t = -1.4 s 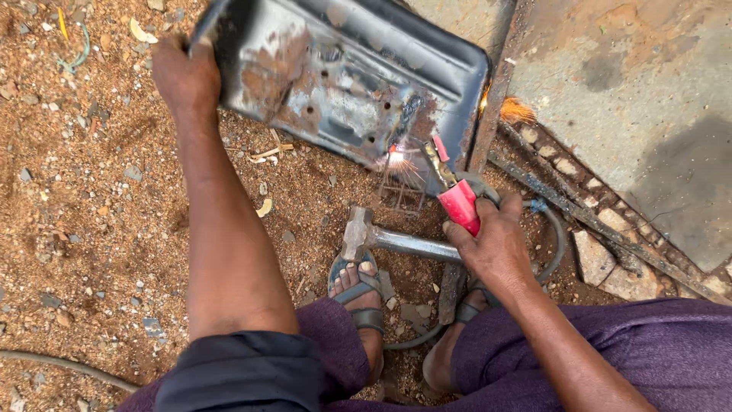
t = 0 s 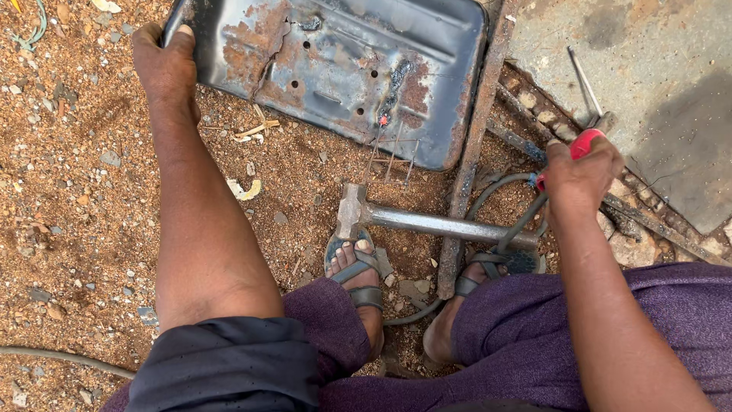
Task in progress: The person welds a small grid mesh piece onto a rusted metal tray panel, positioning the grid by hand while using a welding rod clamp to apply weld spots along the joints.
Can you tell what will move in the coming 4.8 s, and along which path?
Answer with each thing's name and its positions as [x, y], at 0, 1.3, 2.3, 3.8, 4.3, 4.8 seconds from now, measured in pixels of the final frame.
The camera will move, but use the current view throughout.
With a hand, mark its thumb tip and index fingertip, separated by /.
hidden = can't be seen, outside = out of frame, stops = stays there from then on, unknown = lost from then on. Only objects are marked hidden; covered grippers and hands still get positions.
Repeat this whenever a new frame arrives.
rusted black metal tray: [337, 63] [333, 59] [333, 59] [319, 70] stops
red-handled welding rod clamp: [584, 144] [528, 167] [528, 167] [528, 167] [528, 167] [545, 162]
steel-handled hammer: [423, 222] [306, 209] [213, 176] [227, 166] [214, 162] [214, 162]
left hand: [186, 40]/[160, 26] [312, 233]/[302, 208] [195, 93]/[166, 79] [175, 83]/[158, 44] [175, 79]/[162, 55] [173, 93]/[151, 62]
right hand: [553, 145]/[571, 143] [368, 230]/[354, 214] [351, 259]/[340, 237] [294, 163]/[264, 135] [547, 138]/[574, 114] [518, 163]/[525, 169]

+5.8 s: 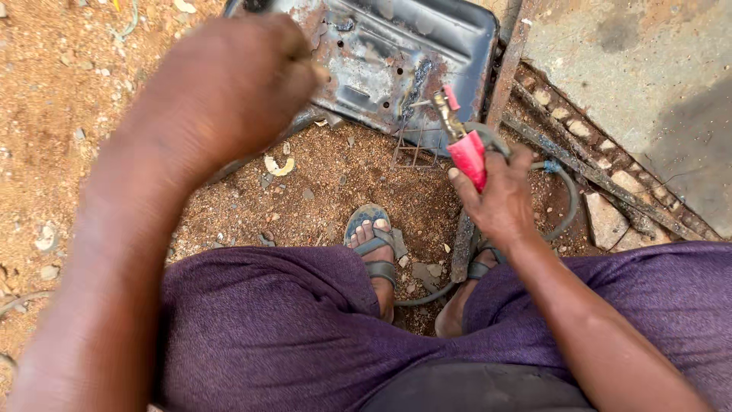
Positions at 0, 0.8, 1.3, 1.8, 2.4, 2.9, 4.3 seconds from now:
red-handled welding rod clamp: [465, 152] [477, 139] [465, 157] [463, 158] [460, 160] [459, 159] [461, 152]
left hand: [316, 71]/[294, 73] [397, 166]/[386, 174] [399, 159]/[401, 161] [411, 162]/[407, 166] [400, 161]/[404, 165] [402, 162]/[403, 165] [402, 168]/[395, 170]
right hand: [455, 175]/[485, 166] [463, 152]/[475, 154] [456, 179]/[482, 166] [455, 180]/[483, 164] [452, 181]/[481, 165] [452, 182]/[481, 163] [452, 175]/[478, 166]

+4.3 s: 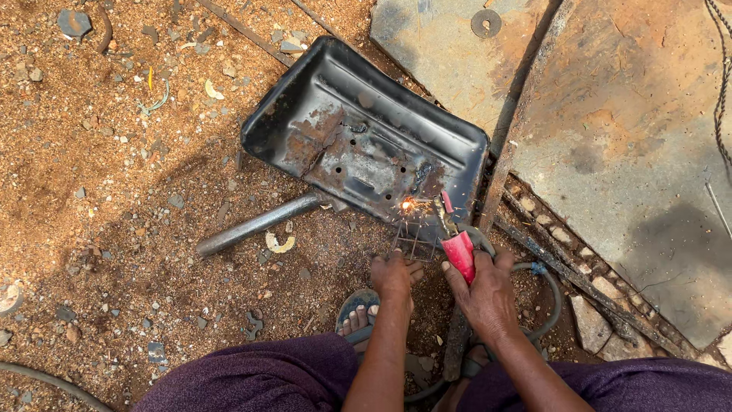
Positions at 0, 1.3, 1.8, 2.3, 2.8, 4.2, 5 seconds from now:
red-handled welding rod clamp: [457, 250] [459, 249] [455, 250] [456, 249] [459, 251] [473, 245] [450, 255]

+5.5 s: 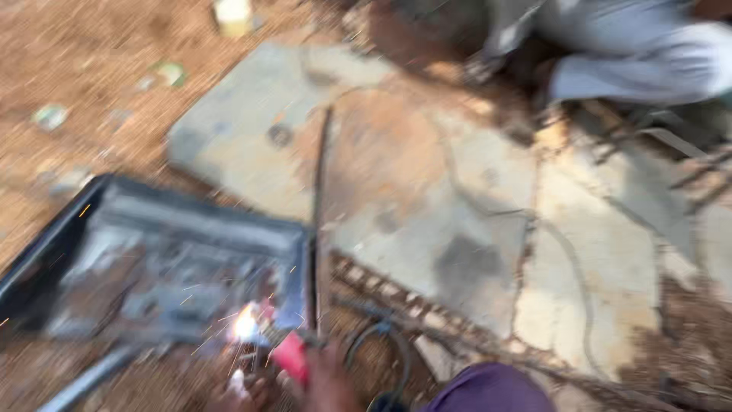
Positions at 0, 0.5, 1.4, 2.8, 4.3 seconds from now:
red-handled welding rod clamp: [291, 357] [287, 341] [340, 290] [286, 344] [285, 349]
right hand: [287, 359]/[310, 335] [295, 327]/[314, 317] [327, 303]/[336, 309] [280, 365]/[303, 339] [278, 371]/[302, 348]

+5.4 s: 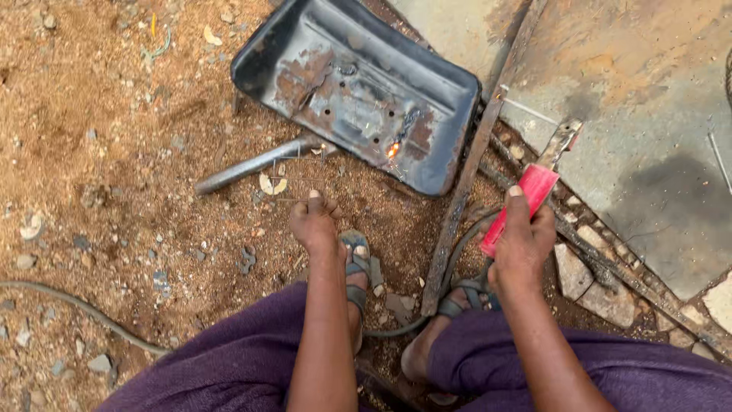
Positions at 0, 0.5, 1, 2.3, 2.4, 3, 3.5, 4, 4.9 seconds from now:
red-handled welding rod clamp: [533, 189] [640, 179] [487, 200] [444, 216] [442, 215] [434, 215] [435, 215] [449, 206] [435, 216]
small wire grid mesh: [297, 177] [311, 121] [343, 187] [369, 181] stops
left hand: [313, 193]/[318, 193] [329, 145]/[311, 144] [347, 211]/[332, 204] [370, 208]/[357, 200] stops
right hand: [516, 188]/[517, 189] [609, 187]/[592, 187] [467, 211]/[476, 220] [428, 231]/[452, 223] [426, 230]/[451, 220] [422, 228]/[443, 222] [422, 228]/[445, 222] [433, 218]/[454, 220] [424, 230]/[447, 223]

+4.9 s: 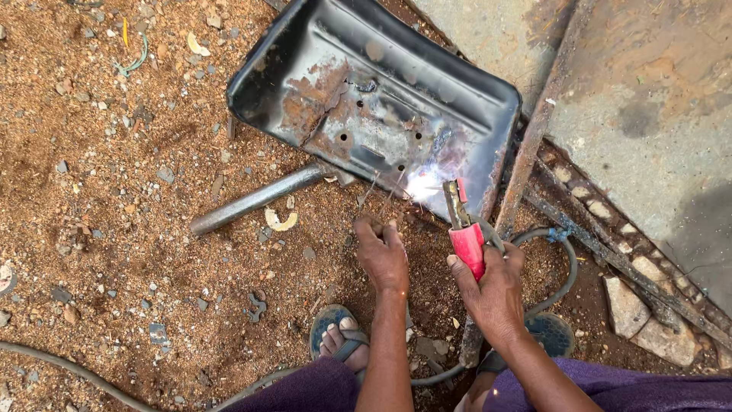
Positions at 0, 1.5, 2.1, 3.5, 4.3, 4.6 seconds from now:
red-handled welding rod clamp: [465, 243] [481, 235] [480, 236] [471, 234] stops
small wire grid mesh: [384, 197] [389, 192] [400, 199] [401, 205] [398, 208] [397, 198]

